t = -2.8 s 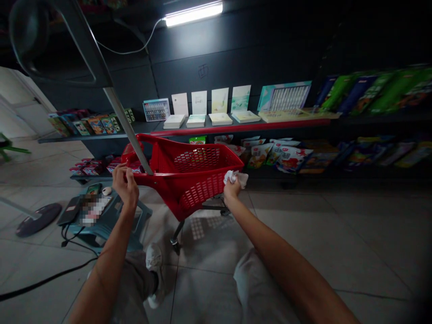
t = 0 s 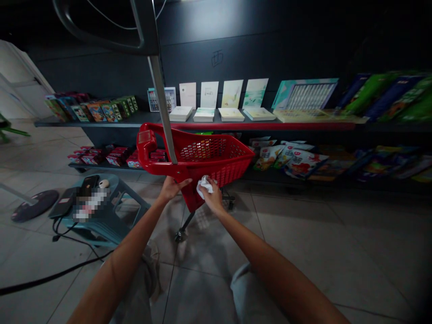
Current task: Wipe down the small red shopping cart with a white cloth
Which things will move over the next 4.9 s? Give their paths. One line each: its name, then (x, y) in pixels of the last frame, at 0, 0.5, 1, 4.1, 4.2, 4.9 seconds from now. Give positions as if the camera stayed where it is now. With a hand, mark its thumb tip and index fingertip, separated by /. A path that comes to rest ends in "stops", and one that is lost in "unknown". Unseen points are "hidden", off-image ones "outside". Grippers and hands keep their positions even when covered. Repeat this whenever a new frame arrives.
small red shopping cart: (201, 164) (201, 164) (199, 166) (193, 171) stops
white cloth: (205, 186) (203, 190) (202, 193) hidden (251, 167) (230, 178)
left hand: (191, 180)/(185, 179) (191, 181)/(185, 179) (184, 187)/(179, 185) (177, 192)/(168, 185) (177, 192)/(168, 185) unknown

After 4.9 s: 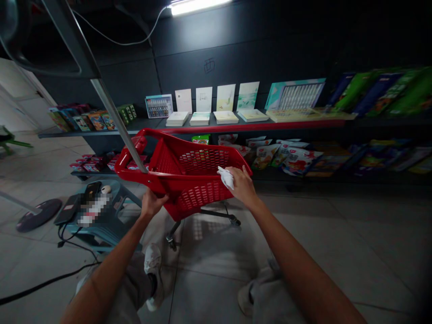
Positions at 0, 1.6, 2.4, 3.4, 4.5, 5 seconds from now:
small red shopping cart: (190, 176) (183, 177) (191, 174) (204, 175) (214, 174) (214, 172)
white cloth: (226, 177) (204, 218) (232, 209) (205, 208) (266, 203) (225, 225)
right hand: (227, 179)/(224, 171) (202, 222)/(194, 212) (234, 210)/(225, 198) (207, 212)/(198, 205) (261, 208)/(274, 200) (215, 225)/(218, 218)

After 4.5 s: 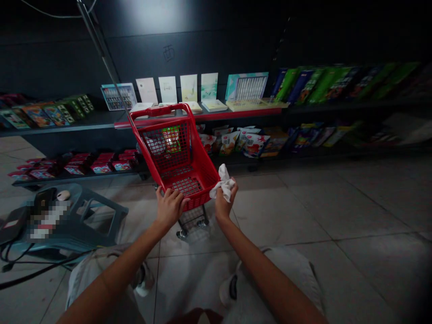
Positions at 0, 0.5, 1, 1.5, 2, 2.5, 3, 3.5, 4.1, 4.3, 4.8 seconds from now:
small red shopping cart: (178, 164) (177, 162) (176, 164) (175, 164) (171, 168) (172, 178) (173, 178) (170, 176) (169, 181) (169, 182) (169, 185)
white cloth: (223, 183) (192, 208) (196, 208) (219, 193) (202, 181) (201, 183) (217, 172) (195, 195) (195, 199) (197, 205) (168, 176)
left hand: (184, 198)/(183, 201) (183, 198)/(180, 201) (179, 199)/(176, 201) (179, 199)/(176, 203) (177, 204)/(174, 210) (172, 219)/(168, 223) (169, 219)/(165, 221) (166, 217)/(165, 221) unknown
right hand: (220, 188)/(229, 180) (183, 209)/(186, 203) (190, 208)/(192, 204) (214, 187)/(217, 188) (195, 191)/(186, 185) (205, 180)/(197, 179) (218, 176)/(221, 162) (199, 194)/(196, 185) (201, 200)/(198, 198) (204, 201)/(201, 197) (174, 174)/(170, 171)

